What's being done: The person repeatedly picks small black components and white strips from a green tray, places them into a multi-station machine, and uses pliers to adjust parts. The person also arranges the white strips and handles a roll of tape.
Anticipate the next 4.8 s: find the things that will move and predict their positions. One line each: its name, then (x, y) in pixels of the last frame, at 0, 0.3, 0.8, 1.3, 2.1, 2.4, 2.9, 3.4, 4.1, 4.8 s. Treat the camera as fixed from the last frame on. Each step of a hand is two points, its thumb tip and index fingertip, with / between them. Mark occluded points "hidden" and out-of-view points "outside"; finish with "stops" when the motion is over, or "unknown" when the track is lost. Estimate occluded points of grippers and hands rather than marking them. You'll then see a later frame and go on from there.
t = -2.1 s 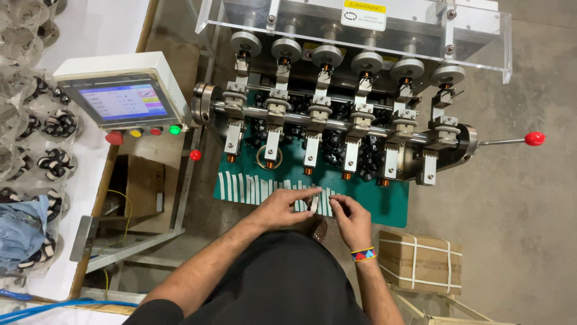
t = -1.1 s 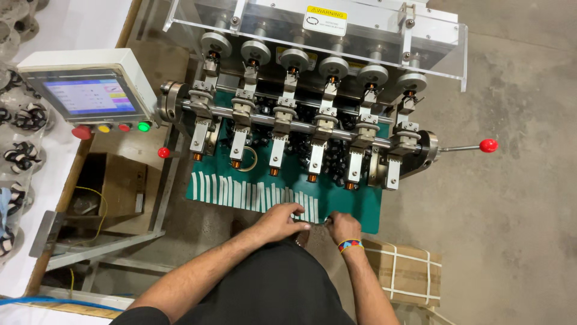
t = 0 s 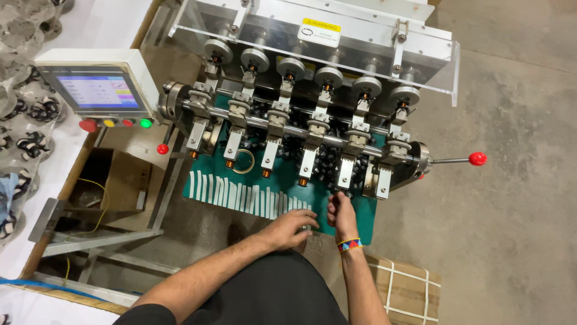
black bobbin with copper winding: (336, 199) (293, 225) (275, 215) (280, 199) (273, 214) (284, 210) (281, 218) (276, 208) (273, 211) (337, 228)
white tape strip: hidden hidden hidden (307, 216) (309, 219) (292, 219) (291, 222) (289, 217) (284, 215) hidden
left hand: (309, 233)/(316, 226) (294, 232)/(306, 218) (285, 225)/(293, 210) (288, 209)/(288, 200) (281, 224)/(278, 208) (287, 223)/(292, 199) (283, 226)/(289, 214) (277, 210)/(285, 208) (276, 222)/(289, 190) (305, 185)/(303, 174)
right hand: (339, 193)/(328, 202) (311, 218)/(304, 238) (298, 220)/(299, 218) (277, 223)/(272, 230) (305, 213)/(308, 211) (293, 222)/(294, 215) (293, 227)/(293, 223) (293, 215)/(292, 212) (287, 212)/(289, 209) (335, 224)/(341, 220)

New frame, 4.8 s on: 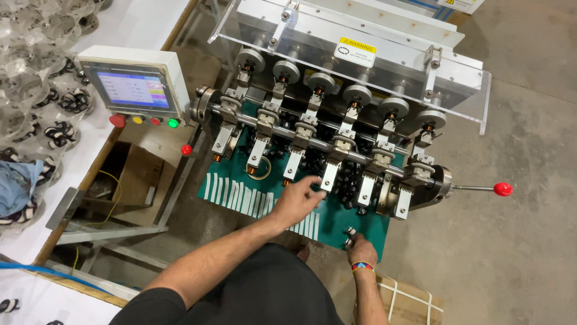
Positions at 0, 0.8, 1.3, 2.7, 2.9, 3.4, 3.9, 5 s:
black bobbin with copper winding: (323, 193) (318, 199) (296, 220) (284, 222) (288, 220) (297, 222) (290, 221) (316, 240)
white tape strip: hidden hidden hidden (315, 228) (307, 232) (301, 238) (298, 231) hidden
left hand: (323, 198)/(320, 186) (299, 225)/(304, 217) (296, 227)/(306, 216) (287, 230)/(285, 209) (293, 229)/(292, 206) (296, 228)/(303, 214) (287, 223)/(295, 220) (303, 220)/(300, 217)
right hand: (345, 238)/(351, 235) (325, 195)/(314, 201) (314, 220)/(302, 240) (314, 214)/(317, 211) (306, 229)/(306, 227) (303, 228)/(308, 215) (302, 227)/(302, 224) (316, 239)/(319, 235)

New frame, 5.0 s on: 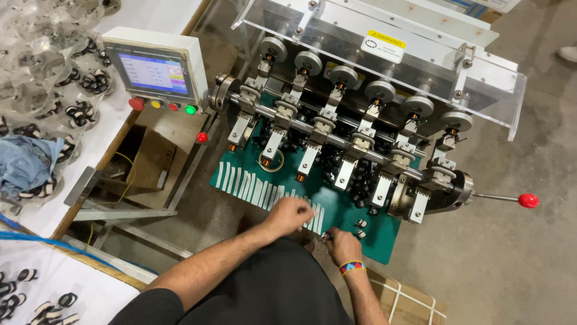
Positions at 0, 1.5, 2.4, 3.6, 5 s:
black bobbin with copper winding: (325, 237) (348, 230) stops
black bobbin with copper winding: (300, 178) (296, 196) (299, 197) (298, 203) (310, 233)
left hand: (314, 215)/(311, 212) (299, 208)/(305, 196) (303, 207)/(299, 196) (300, 216)/(304, 202) (303, 217)/(298, 204)
right hand: (325, 235)/(328, 232) (304, 218)/(303, 223) (305, 222)/(303, 221) (307, 229)/(302, 233) (315, 234)/(318, 232)

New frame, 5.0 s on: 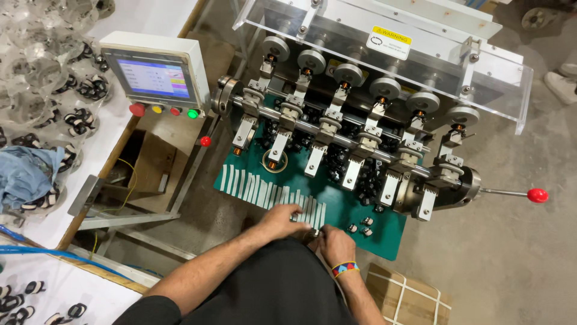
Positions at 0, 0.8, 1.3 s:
black bobbin with copper winding: (316, 233) (357, 225) (357, 225)
black bobbin with copper winding: (272, 164) (275, 166) (274, 209)
left hand: (308, 217)/(302, 203) (271, 199)/(274, 195) (279, 219)/(292, 207)
right hand: (321, 233)/(323, 231) (284, 173)/(278, 173) (297, 209)/(289, 227)

